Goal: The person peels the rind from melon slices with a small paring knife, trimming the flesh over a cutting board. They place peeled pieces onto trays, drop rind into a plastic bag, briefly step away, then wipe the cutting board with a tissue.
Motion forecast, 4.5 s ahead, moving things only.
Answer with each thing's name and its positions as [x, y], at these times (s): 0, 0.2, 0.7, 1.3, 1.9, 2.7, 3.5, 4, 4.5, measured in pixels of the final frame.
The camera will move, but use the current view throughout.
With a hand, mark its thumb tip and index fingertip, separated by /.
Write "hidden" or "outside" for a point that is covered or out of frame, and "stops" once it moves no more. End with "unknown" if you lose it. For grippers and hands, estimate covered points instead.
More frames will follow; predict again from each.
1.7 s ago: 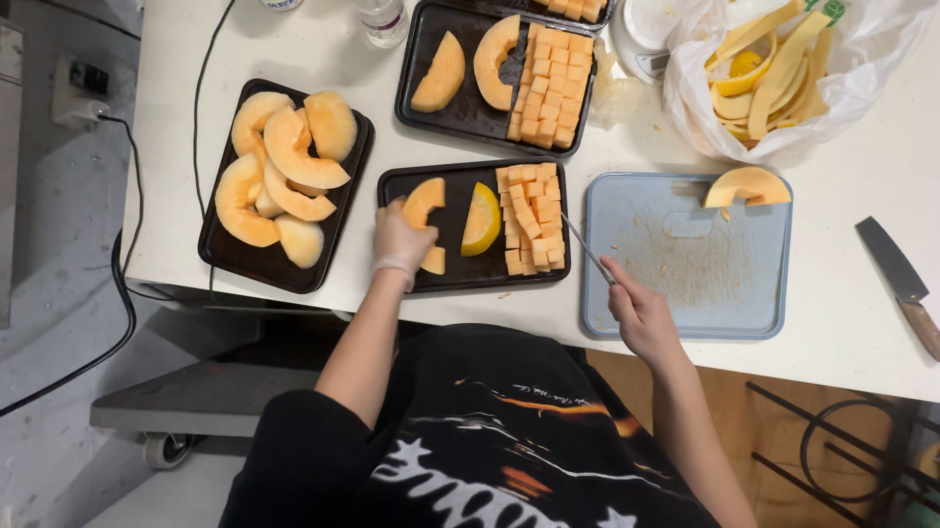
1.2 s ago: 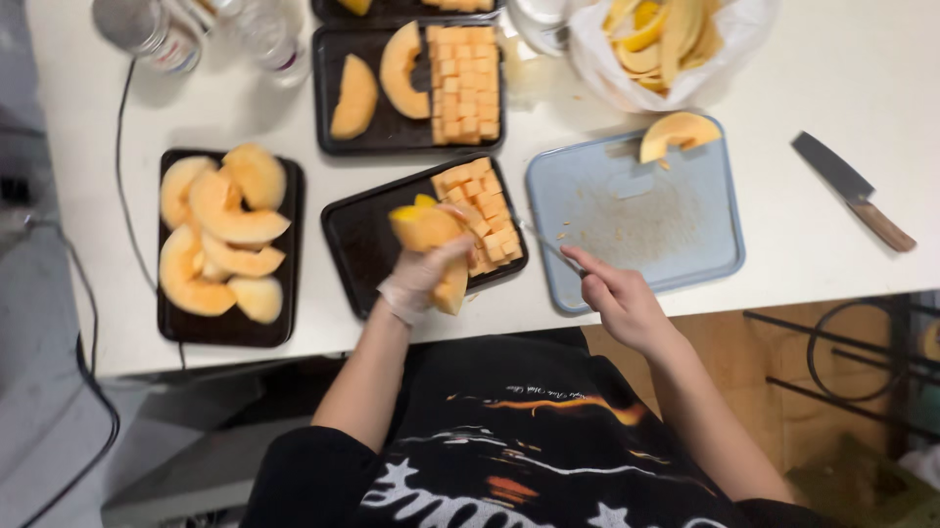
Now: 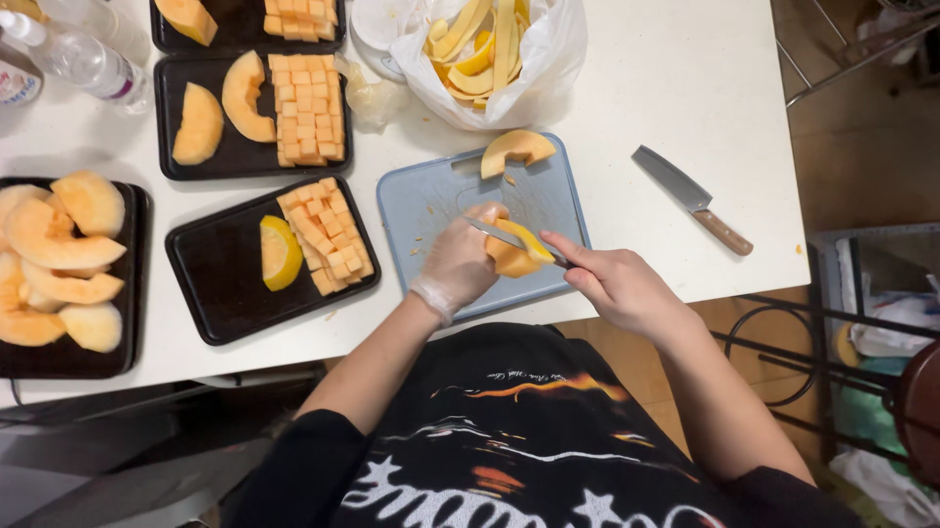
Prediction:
small black-handled paring knife: [514, 241] [523, 231] [535, 216] [514, 244] [472, 238] [424, 215] [433, 213] [439, 194] [458, 204]
curved melon slice: [515, 248] [544, 255] [549, 227] [512, 247] [473, 259] [441, 237] [453, 234] [451, 237] [449, 218]
left hand: [500, 251]/[510, 219] [528, 250]/[534, 228] [550, 229]/[546, 194] [503, 234]/[500, 215] [459, 236]/[454, 210] [406, 214]/[414, 189] [438, 215]/[469, 222] [436, 218]/[469, 233] [468, 224]/[470, 225]
right hand: [564, 273]/[545, 230] [579, 264]/[555, 225] [594, 246]/[577, 211] [569, 267]/[546, 228] [521, 265]/[499, 227] [473, 249]/[462, 211] [482, 248]/[474, 201] [486, 237]/[478, 191] [493, 237]/[489, 187]

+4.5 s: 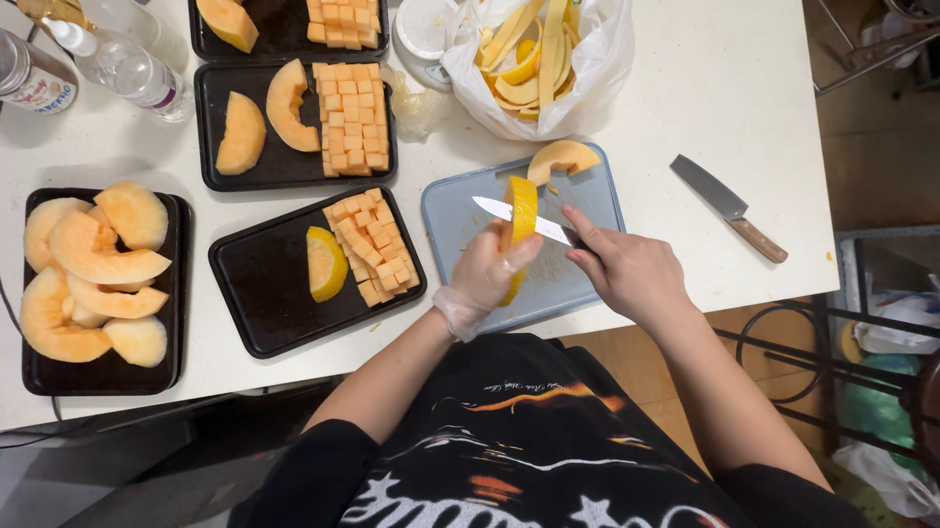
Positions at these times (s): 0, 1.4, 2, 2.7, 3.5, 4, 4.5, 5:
small black-handled paring knife: [529, 221] [514, 214] [517, 208] [592, 198] [551, 229] [517, 236] [474, 272] [473, 293]
curved melon slice: [519, 235] [530, 256] [515, 245] [500, 123] [404, 212] [259, 308] [246, 290] [246, 290]
short melon wedge: [325, 264] [325, 264] [325, 264] [325, 264] [325, 264] [325, 264] [325, 264] [322, 243]
left hand: [542, 242]/[534, 240] [512, 243]/[525, 257] [527, 250]/[528, 250] [519, 106]/[514, 91] [409, 211]/[405, 198] [254, 288]/[247, 284] [329, 278]/[281, 224] [326, 267]/[305, 241]
right hand: [565, 254]/[561, 205] [561, 256]/[559, 203] [559, 246]/[554, 202] [615, 231]/[616, 201] [579, 252]/[569, 224] [544, 253]/[532, 223] [490, 308]/[494, 277] [490, 331]/[497, 298]

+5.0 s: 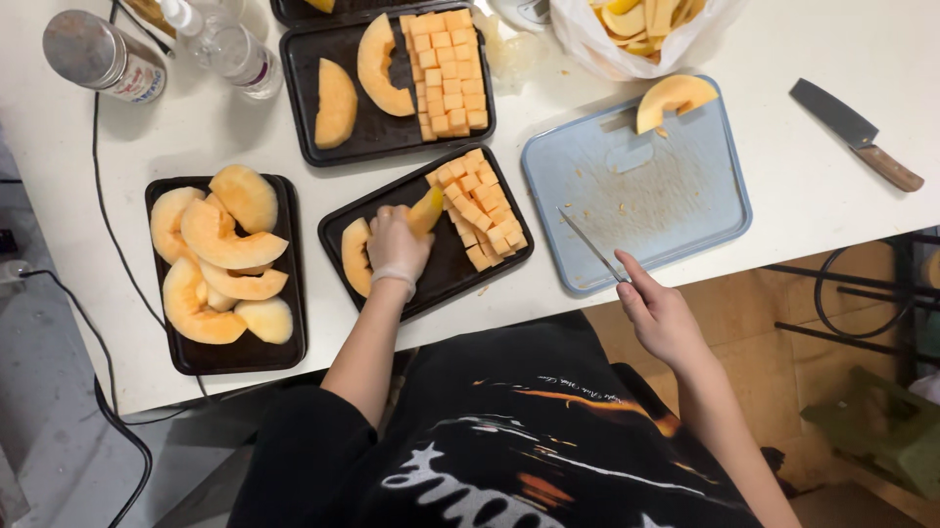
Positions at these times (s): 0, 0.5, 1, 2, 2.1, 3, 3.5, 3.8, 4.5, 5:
small black-handled paring knife: [596, 251] [700, 178] [742, 223] [764, 211] [762, 209] [753, 215] [790, 168] [765, 175] [791, 130] [787, 193]
short melon wedge: [425, 211] [651, 226] [711, 205] [710, 190] [706, 189] [739, 215] [718, 171] [727, 157] [738, 158] [753, 159]
left hand: [431, 236]/[408, 211] [644, 251]/[648, 204] [750, 228]/[729, 187] [745, 200]/[729, 167] [744, 200]/[732, 167] [764, 216]/[756, 174] [763, 180]/[739, 140] [717, 145]/[733, 126] [735, 139]/[705, 130] [731, 146]/[709, 139]
right hand: [621, 289]/[621, 254] [664, 244]/[672, 199] [793, 254]/[789, 207] [815, 236]/[800, 188] [812, 234]/[797, 187] [807, 241]/[784, 205] [831, 207]/[773, 193] [809, 215]/[754, 203] [817, 180]/[807, 141] [826, 222]/[830, 175]

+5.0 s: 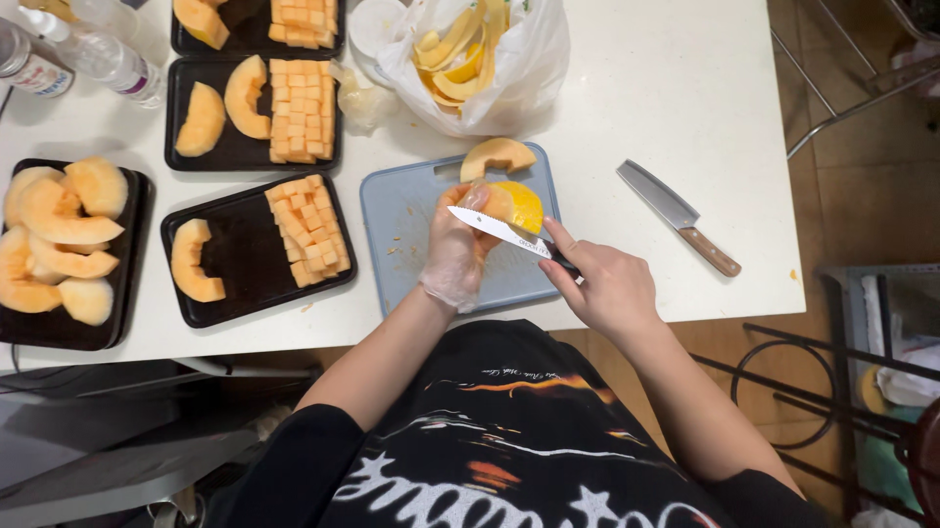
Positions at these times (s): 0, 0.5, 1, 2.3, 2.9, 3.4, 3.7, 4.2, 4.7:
small black-handled paring knife: [508, 233] [517, 228] [510, 222] [500, 227] [503, 219] [510, 215] [512, 220] [513, 169] [488, 29]
short melon wedge: [510, 205] [500, 196] [509, 208] [508, 219] [511, 237] [517, 246] [516, 256] [452, 217] [421, 216]
yellow melon rind strip: hidden hidden hidden hidden hidden hidden hidden [532, 228] [452, 46]
left hand: [476, 188]/[477, 184] [478, 184]/[471, 174] [485, 192]/[480, 175] [486, 207]/[509, 203] [490, 224]/[508, 213] [504, 226]/[522, 221] [507, 238]/[529, 238] [440, 199]/[461, 206] [402, 204]/[418, 193]
right hand: [542, 265]/[546, 222] [550, 259]/[552, 213] [559, 261]/[555, 213] [545, 263]/[538, 215] [553, 256]/[542, 207] [563, 253]/[554, 205] [559, 255]/[548, 205] [555, 212]/[547, 174] [511, 44]/outside

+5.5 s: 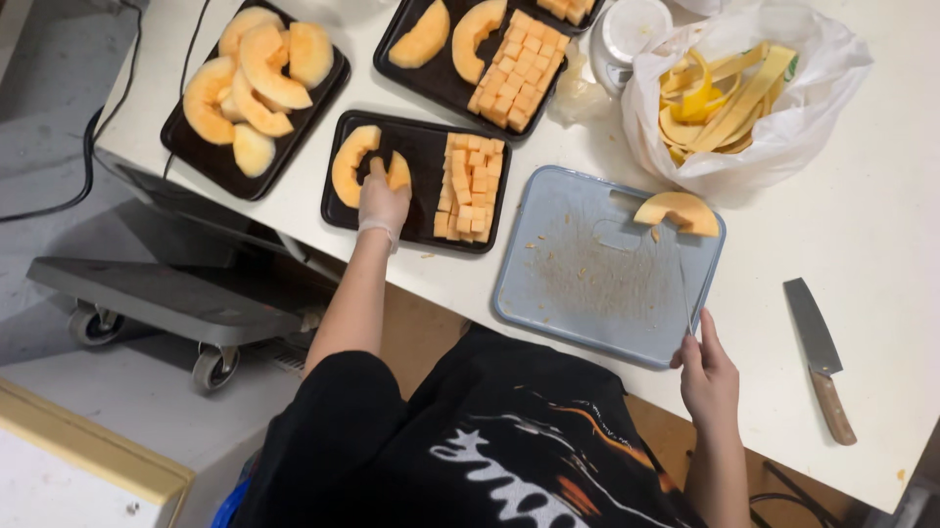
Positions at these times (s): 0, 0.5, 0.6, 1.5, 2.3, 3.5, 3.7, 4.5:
small black-handled paring knife: [686, 301] [641, 282] [640, 276] [627, 251] [567, 264] [557, 243] [554, 241] [577, 242]
large curved melon slice: outside outside outside outside [547, 249] [562, 276] [566, 271] [585, 244]
left hand: [407, 186]/[376, 155] [468, 103]/[455, 75] [486, 54]/[464, 26] outside [548, 267]/[570, 233] [538, 264]/[592, 242] [547, 255]/[602, 212] [585, 208]/[611, 243]
right hand: [688, 344]/[704, 315] [639, 317]/[655, 290] [635, 313]/[652, 289] [622, 274]/[635, 246] [601, 314]/[607, 259] [589, 291]/[591, 242] [595, 293]/[596, 251] [604, 299]/[622, 253]

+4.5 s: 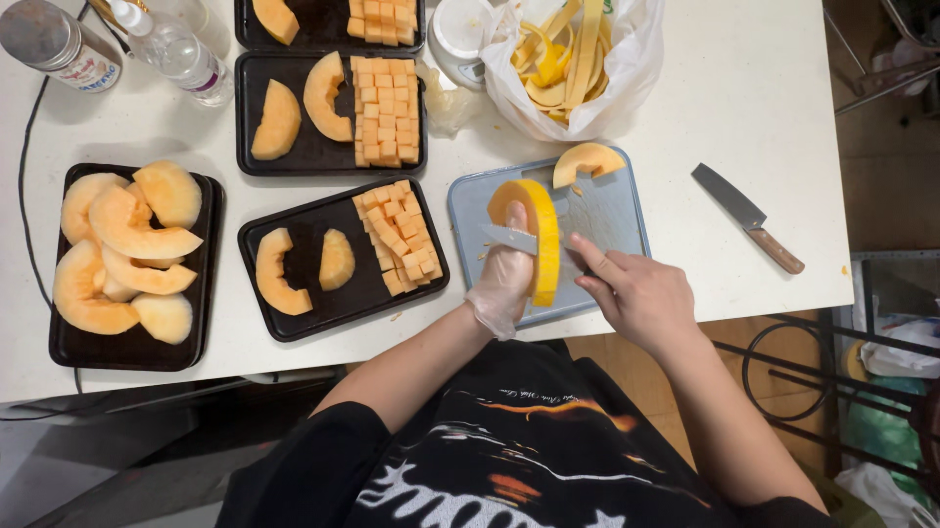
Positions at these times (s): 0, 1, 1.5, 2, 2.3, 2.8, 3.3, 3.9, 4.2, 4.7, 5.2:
small black-handled paring knife: [529, 243] [534, 223] [546, 219] [535, 218] [539, 228] [534, 208] [545, 205] [574, 205] [585, 205] [601, 205] [499, 224]
large curved melon slice: [530, 235] [550, 244] [554, 257] [549, 250] [544, 253] [551, 259] [552, 253] [558, 59] [554, 48] [345, 213] [267, 118]
left hand: [517, 209]/[553, 225] [540, 218]/[567, 238] [547, 227]/[568, 257] [548, 228]/[566, 234] [539, 224]/[559, 230] [537, 229]/[548, 250] [569, 279]/[556, 255] [587, 39]/[572, 35] [590, 51]/[565, 32] [385, 234]/[346, 233] [300, 155]/[272, 141]
right hand: [577, 279]/[571, 233] [580, 264]/[573, 218] [593, 260]/[588, 212] [576, 259]/[570, 215] [582, 266]/[579, 217] [580, 251]/[573, 201] [585, 246]/[579, 199] [679, 281]/[673, 258] [672, 274]/[658, 254] [631, 230]/[613, 212] [527, 256]/[517, 234]

